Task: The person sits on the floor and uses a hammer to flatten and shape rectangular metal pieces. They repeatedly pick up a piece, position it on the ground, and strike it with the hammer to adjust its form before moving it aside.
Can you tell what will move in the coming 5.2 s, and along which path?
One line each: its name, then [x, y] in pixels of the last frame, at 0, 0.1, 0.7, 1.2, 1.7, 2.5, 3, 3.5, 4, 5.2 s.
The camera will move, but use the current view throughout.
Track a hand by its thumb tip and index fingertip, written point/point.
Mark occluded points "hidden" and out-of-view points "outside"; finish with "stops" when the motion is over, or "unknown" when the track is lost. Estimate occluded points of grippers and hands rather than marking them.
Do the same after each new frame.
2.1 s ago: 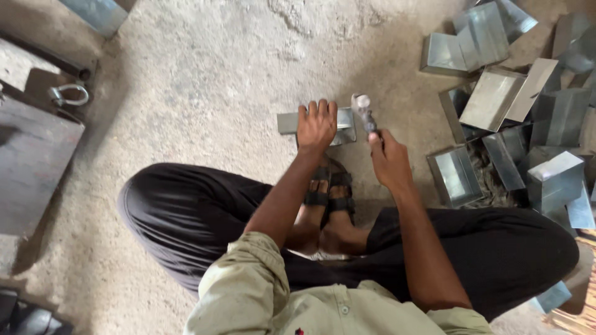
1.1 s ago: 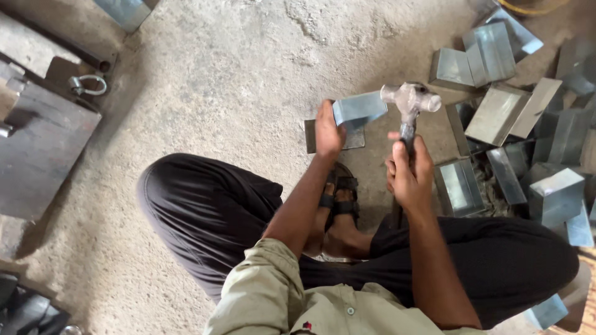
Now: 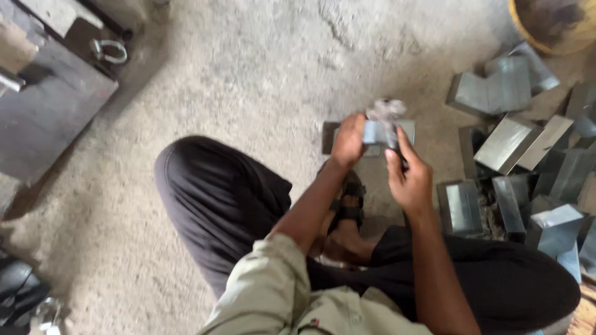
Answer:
ball-peen hammer: [393, 138] [417, 133] [427, 151] [403, 155] [440, 160] [389, 156] [477, 189] [456, 167] [431, 158] [401, 152]
rectangular sheet-metal tray: [384, 135] [355, 133] [346, 135] [342, 131] [342, 122] [340, 120] [339, 134] [337, 136] [336, 136] [339, 147]
left hand: [365, 136]/[366, 116] [365, 132]/[369, 119] [361, 128]/[361, 124] [351, 124]/[356, 107] [355, 152]/[349, 142] [354, 142]/[349, 135] [367, 118]/[350, 131] [364, 121]/[348, 134] [363, 121]/[346, 132] [336, 131]/[354, 121]
right hand: [391, 151]/[402, 126] [407, 151]/[423, 125] [414, 167]/[432, 148] [395, 167]/[409, 152] [421, 173]/[442, 161] [389, 168]/[395, 151] [447, 196]/[473, 186] [436, 183]/[459, 168] [417, 175]/[436, 161] [396, 166]/[407, 149]

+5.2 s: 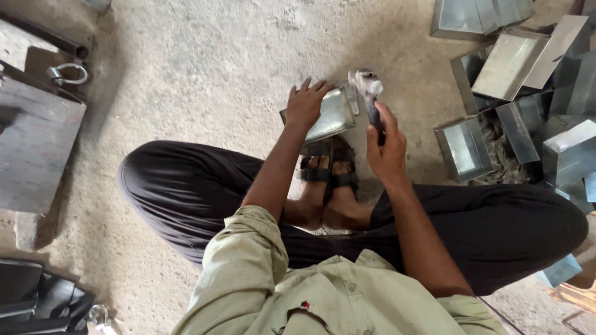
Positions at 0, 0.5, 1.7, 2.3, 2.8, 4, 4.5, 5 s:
ball-peen hammer: [373, 110] [392, 92] [479, 94] [358, 84] [351, 101] [370, 114] [427, 125] [378, 105]
rectangular sheet-metal tray: [319, 116] [316, 95] [350, 86] [356, 91] [354, 89] [314, 101] [311, 83] [311, 85]
left hand: [312, 100]/[330, 85] [323, 94]/[334, 74] [328, 102]/[325, 82] [335, 104]/[330, 85] [333, 101]/[328, 86] [336, 110]/[323, 89] [331, 115]/[320, 102] [327, 108]/[319, 104]
right hand: [371, 127]/[379, 105] [387, 114]/[402, 90] [427, 130]/[487, 88] [352, 120]/[364, 83] [351, 125]/[358, 95] [368, 129]/[380, 109] [401, 141]/[428, 126] [375, 130]/[383, 108]

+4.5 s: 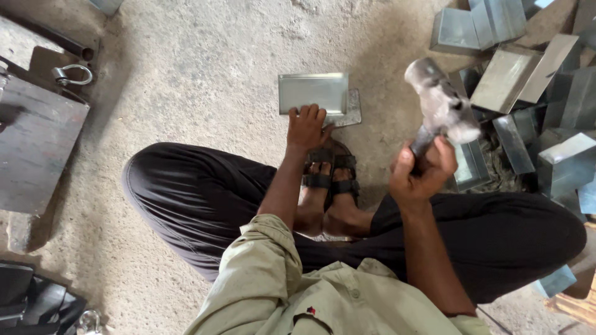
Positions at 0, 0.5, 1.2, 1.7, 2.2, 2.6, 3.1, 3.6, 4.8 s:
ball-peen hammer: [426, 135] [374, 118] [354, 136] [476, 134] [447, 127] [430, 112] [435, 122] [409, 117] [351, 147]
rectangular sheet-metal tray: [313, 94] [313, 96] [315, 98] [312, 112] [312, 116] [315, 117] [315, 115] [314, 117] [299, 111]
left hand: [332, 126]/[322, 113] [328, 119]/[321, 115] [324, 121]/[321, 116] [328, 93]/[312, 112] [327, 98]/[316, 113] [330, 99]/[319, 113] [330, 97]/[318, 113] [328, 99]/[317, 119] [316, 107]/[310, 102]
right hand: [402, 150]/[428, 136] [376, 139]/[384, 118] [361, 145]/[365, 123] [428, 151]/[442, 151] [415, 147]/[430, 140] [412, 147]/[424, 137] [414, 153]/[443, 133] [399, 148]/[415, 125] [344, 158]/[352, 142]

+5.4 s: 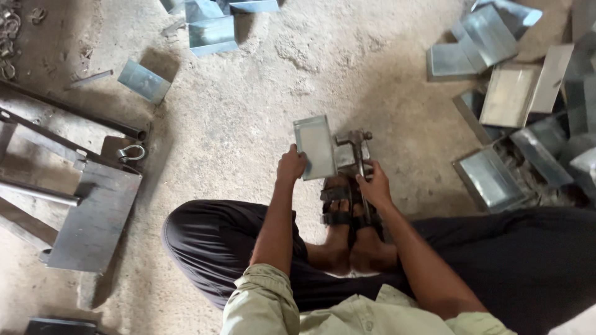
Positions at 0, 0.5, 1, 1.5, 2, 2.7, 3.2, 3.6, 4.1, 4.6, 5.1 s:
ball-peen hammer: [359, 158] [366, 167] [380, 182] [380, 182] [380, 182] [368, 152] [362, 134] [363, 158] [368, 147] stops
rectangular sheet-metal tray: [585, 167] [585, 167] [585, 167] [582, 179] [336, 127] [325, 160] [324, 156] [330, 156] [326, 149] stops
left hand: [301, 153]/[296, 151] [248, 85]/[227, 62] [339, 144]/[335, 131] [316, 138]/[312, 133] [302, 126]/[305, 125] [309, 151]/[317, 131] [318, 141]/[332, 127] [320, 142]/[332, 130] [316, 134]/[322, 119] stops
right hand: [357, 175]/[365, 160] [346, 170]/[354, 157] [468, 114]/[500, 110] [534, 155]/[560, 163] [355, 158]/[356, 149] [366, 159]/[369, 155] [369, 162]/[376, 145] [368, 170]/[372, 154] [363, 151]/[359, 158] [358, 155]/[355, 161] [356, 155]/[355, 160]

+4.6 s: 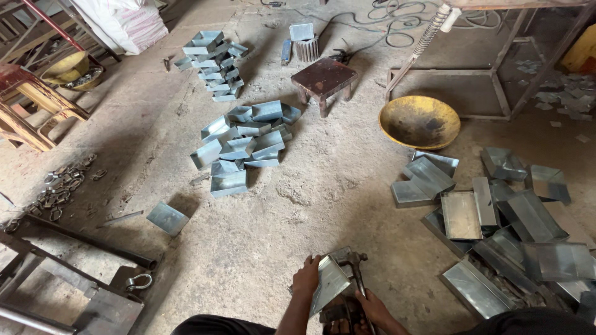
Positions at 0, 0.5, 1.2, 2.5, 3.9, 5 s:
right hand: [353, 287]/[353, 293] [352, 287]/[352, 293] [358, 287]/[362, 275] [400, 246]/[392, 247] [352, 278]/[364, 256] [355, 285]/[367, 264]

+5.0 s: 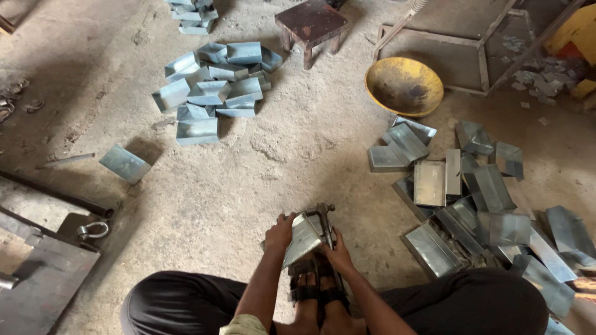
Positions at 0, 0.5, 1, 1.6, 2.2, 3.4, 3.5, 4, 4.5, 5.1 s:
ball-peen hammer: [328, 233] [328, 234] [334, 235] [331, 234] [326, 220] [333, 215] [329, 221] [319, 207] [299, 222] [376, 264]
rectangular sheet-metal tray: [299, 239] [298, 240] [303, 239] [302, 236] [300, 241] [292, 227] [290, 225] [317, 214] [322, 215] [307, 214]
left hand: [286, 227]/[293, 213] [287, 227]/[296, 215] [294, 226]/[302, 215] [287, 226]/[300, 213] [298, 224]/[304, 216] [302, 217]/[300, 213] [301, 217]/[300, 212] [304, 225]/[297, 208] [308, 227]/[300, 210] [290, 219]/[286, 208]
right hand: [321, 243]/[333, 224] [325, 244]/[332, 231] [332, 248]/[338, 232] [333, 236]/[329, 240] [333, 242]/[334, 220] [338, 238]/[341, 216] [336, 239]/[339, 217] [328, 237]/[334, 208] [316, 247]/[316, 223] [376, 285]/[381, 252]

